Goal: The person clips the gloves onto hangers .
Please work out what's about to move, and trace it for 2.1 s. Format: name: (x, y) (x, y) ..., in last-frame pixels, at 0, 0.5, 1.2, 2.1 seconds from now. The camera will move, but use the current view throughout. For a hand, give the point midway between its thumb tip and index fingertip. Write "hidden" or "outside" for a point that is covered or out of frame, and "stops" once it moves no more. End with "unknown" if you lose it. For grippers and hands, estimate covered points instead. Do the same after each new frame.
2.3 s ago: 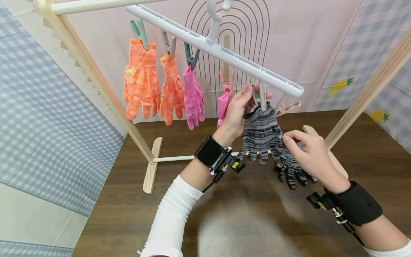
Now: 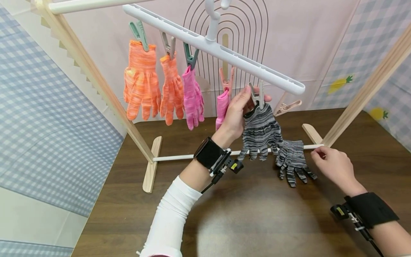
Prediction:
right hand: (314, 152) (313, 152) (305, 143) unknown

